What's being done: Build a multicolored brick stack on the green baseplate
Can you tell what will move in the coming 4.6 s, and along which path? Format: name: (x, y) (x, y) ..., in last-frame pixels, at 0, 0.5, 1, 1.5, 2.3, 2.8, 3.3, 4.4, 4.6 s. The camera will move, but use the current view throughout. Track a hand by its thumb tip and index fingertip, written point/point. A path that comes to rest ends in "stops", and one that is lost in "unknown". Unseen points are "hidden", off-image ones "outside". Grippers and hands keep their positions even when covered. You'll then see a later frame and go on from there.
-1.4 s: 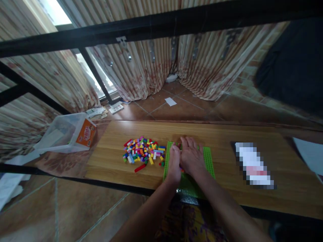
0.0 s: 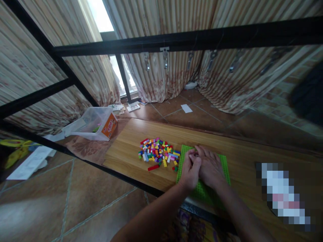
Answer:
long red brick: (153, 167) (153, 167) (153, 167) (156, 166) (204, 157) (202, 155) stops
left hand: (199, 158)/(197, 151) (161, 158)/(162, 154) (148, 164)/(147, 160) (155, 169)/(156, 168) (195, 156)/(199, 155) (199, 153)/(201, 158) (199, 153)/(200, 156) (191, 169)/(194, 167) (175, 172)/(179, 169)
right hand: (195, 156)/(196, 147) (199, 198)/(196, 186) (197, 203)/(193, 197) (195, 199)/(191, 194) (215, 162)/(210, 160) (209, 157)/(205, 157) (209, 157)/(205, 158) (212, 182)/(213, 176) (212, 178)/(211, 173)

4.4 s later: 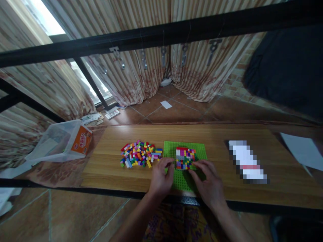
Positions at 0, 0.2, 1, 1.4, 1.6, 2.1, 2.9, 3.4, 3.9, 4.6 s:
yellow brick: (149, 163) (149, 163) (148, 163) (150, 165) (152, 162) (173, 151) (178, 150) (178, 149) (179, 148) hidden
left hand: (172, 165)/(175, 162) (159, 171)/(162, 168) (150, 166)/(149, 161) (152, 166)/(149, 163) (155, 164)/(152, 160) (173, 157)/(174, 148) (175, 150)/(179, 148) (178, 149)/(183, 145) (173, 148)/(175, 141) (180, 145)/(182, 143)

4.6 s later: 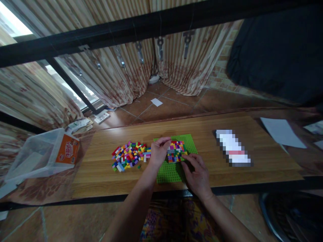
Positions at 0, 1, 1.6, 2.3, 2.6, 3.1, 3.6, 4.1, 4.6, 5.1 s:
white brick: (145, 158) (145, 158) (145, 158) (145, 158) (145, 158) (145, 158) (143, 159) (148, 159) (163, 165) (164, 169)
small pink brick: (148, 157) (148, 157) (148, 157) (148, 157) (148, 157) (148, 157) (147, 159) (152, 161) (166, 165) (167, 170)
left hand: (171, 142)/(172, 139) (167, 140)/(171, 139) (168, 141)/(171, 138) (172, 141)/(173, 139) (171, 141)/(172, 139) (144, 164)/(144, 162) (142, 162)/(142, 162) (148, 165)/(147, 165) (162, 171)/(160, 169) (167, 174)/(165, 173)
right hand: (185, 163)/(182, 157) (185, 163)/(182, 156) (185, 163)/(182, 156) (184, 163)/(182, 158) (184, 164)/(183, 158) (184, 164)/(183, 158) (184, 164)/(183, 158) (184, 166)/(184, 159) (168, 166)/(166, 164) (166, 170)/(165, 174)

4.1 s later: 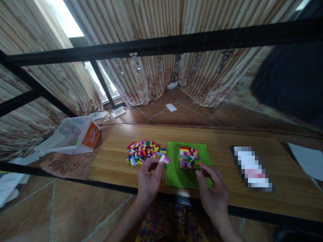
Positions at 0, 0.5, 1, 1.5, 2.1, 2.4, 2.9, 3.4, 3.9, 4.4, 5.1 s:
white brick: (162, 159) (178, 167) (179, 171) (171, 168) (156, 167) (149, 169) (149, 171) (149, 171) (155, 173) (177, 168) (183, 152)
small pink brick: (167, 161) (182, 167) (183, 172) (186, 174) (179, 167) (159, 162) (158, 161) (158, 161) (158, 161) hidden hidden
left hand: (162, 163)/(161, 164) (178, 172)/(175, 170) (182, 175)/(179, 175) (173, 168)/(171, 169) (159, 169)/(157, 167) (152, 170)/(151, 170) (154, 174)/(152, 171) (153, 171)/(152, 171) (153, 171)/(155, 176) (174, 169)/(175, 169) (181, 152)/(182, 151)
right hand: (198, 172)/(198, 166) (184, 168)/(180, 166) (182, 172)/(179, 176) (187, 173)/(182, 174) (180, 168)/(177, 168) (160, 163)/(157, 164) (169, 170)/(164, 167) (160, 164)/(157, 162) (157, 174)/(152, 171) (183, 170)/(179, 170) (188, 152)/(187, 151)

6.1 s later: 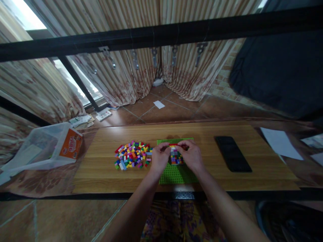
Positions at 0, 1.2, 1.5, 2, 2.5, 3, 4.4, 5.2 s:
light blue brick: (123, 165) (123, 165) (123, 165) (123, 165) (155, 175) (173, 175) (182, 147) (183, 147)
white brick: (121, 166) (121, 166) (121, 166) (121, 167) (152, 176) (170, 176) hidden hidden
left hand: (170, 148)/(171, 144) (153, 161)/(155, 157) (123, 173)/(122, 165) (125, 170)/(123, 161) (159, 183)/(155, 170) (174, 180)/(172, 178) (176, 158)/(180, 147) (176, 158)/(180, 148)
right hand: (177, 146)/(178, 146) (185, 161)/(187, 156) (186, 163)/(188, 158) (186, 163)/(188, 158) (163, 177)/(162, 170) (173, 179)/(168, 176) (185, 146)/(183, 146) (185, 143)/(183, 145)

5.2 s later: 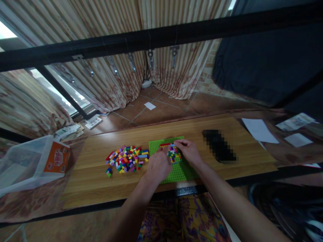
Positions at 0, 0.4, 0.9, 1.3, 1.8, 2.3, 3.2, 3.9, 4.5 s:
white brick: hidden (167, 154) (173, 160) (173, 141) (174, 140) (174, 142) stops
left hand: (167, 157)/(170, 147) (168, 159)/(169, 149) (177, 162)/(177, 161) (161, 139)/(164, 138) (172, 143)/(174, 140) (172, 142)/(173, 140) (167, 142)/(170, 139) (160, 138)/(165, 138) (160, 138)/(165, 137)
right hand: (174, 142)/(173, 143) (178, 144)/(174, 144) (176, 162)/(174, 160) (177, 140)/(173, 142) (175, 140)/(172, 140) (174, 140)/(173, 141) (176, 142)/(172, 144) (191, 141)/(187, 142) (208, 143)/(226, 139)

